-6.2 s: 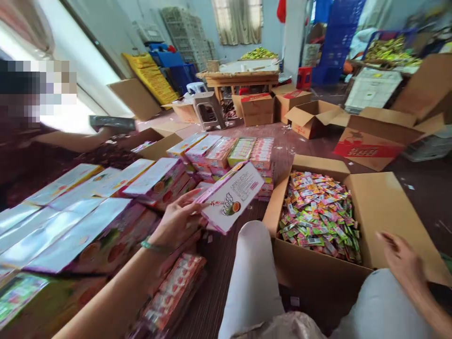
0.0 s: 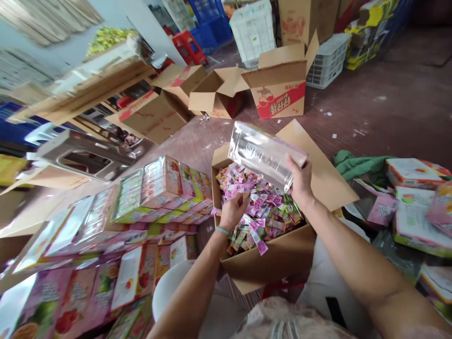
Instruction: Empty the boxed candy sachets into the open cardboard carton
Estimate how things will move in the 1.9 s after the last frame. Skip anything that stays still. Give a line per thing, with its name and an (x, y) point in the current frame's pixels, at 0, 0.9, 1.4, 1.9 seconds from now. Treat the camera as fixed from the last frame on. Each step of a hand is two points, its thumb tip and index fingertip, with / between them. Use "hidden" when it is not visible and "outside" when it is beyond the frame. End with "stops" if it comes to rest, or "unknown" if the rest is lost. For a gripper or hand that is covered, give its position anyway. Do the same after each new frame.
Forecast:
purple passion fruit candy box: (267, 155) (283, 140) (347, 129) outside
left hand: (248, 204)/(247, 200) (270, 231)/(276, 217) (281, 241)/(274, 226) unknown
right hand: (288, 156)/(294, 157) (312, 144)/(314, 141) (382, 156)/(400, 149) outside

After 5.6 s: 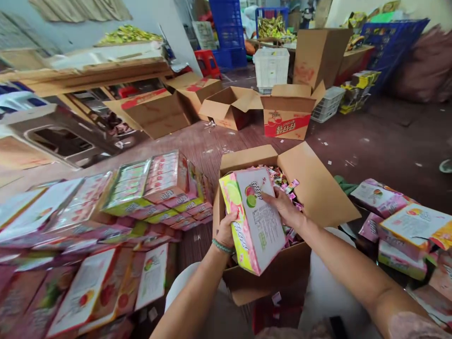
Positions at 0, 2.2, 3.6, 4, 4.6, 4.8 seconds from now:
green and pink guava candy box: (253, 218) (267, 212) (267, 199) (271, 197) (258, 181) (264, 176)
left hand: (239, 213)/(251, 207) (250, 195)/(256, 195) (243, 194)/(247, 191) (243, 192)/(245, 187) (237, 192)/(237, 189) (232, 184)/(237, 187)

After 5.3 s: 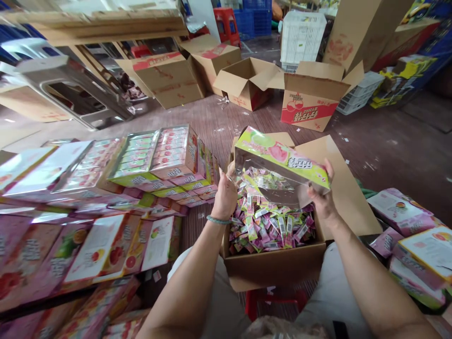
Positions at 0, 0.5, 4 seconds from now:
left hand: (220, 167)/(236, 160) (258, 188)/(248, 171) outside

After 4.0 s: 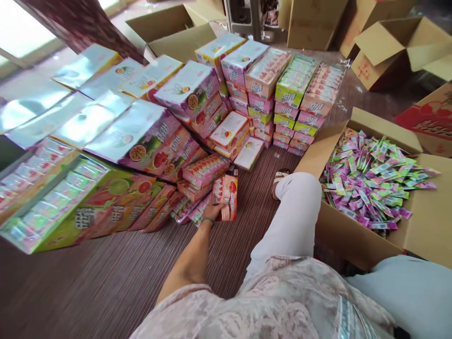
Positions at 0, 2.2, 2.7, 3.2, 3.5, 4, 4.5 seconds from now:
peach-colored candy box with red fruit: (225, 198) (393, 161) (387, 156) (429, 162) (439, 158) outside outside
left hand: (228, 203)/(215, 198) (380, 149)/(381, 153) (369, 153)/(372, 151) (398, 122)/(402, 131) (410, 118)/(414, 128) (401, 115)/(418, 130) (404, 172)/(390, 146)

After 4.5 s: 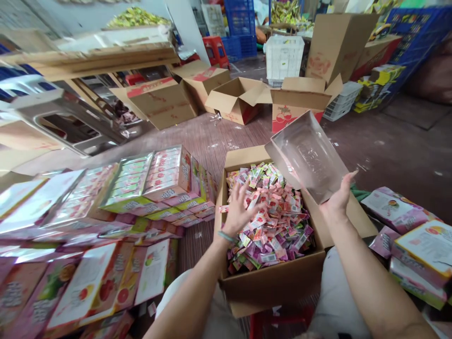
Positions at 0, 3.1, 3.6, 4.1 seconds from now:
pink and yellow grapefruit candy box: hidden outside outside (230, 294)
left hand: (265, 204)/(251, 182) outside outside outside/(207, 307)

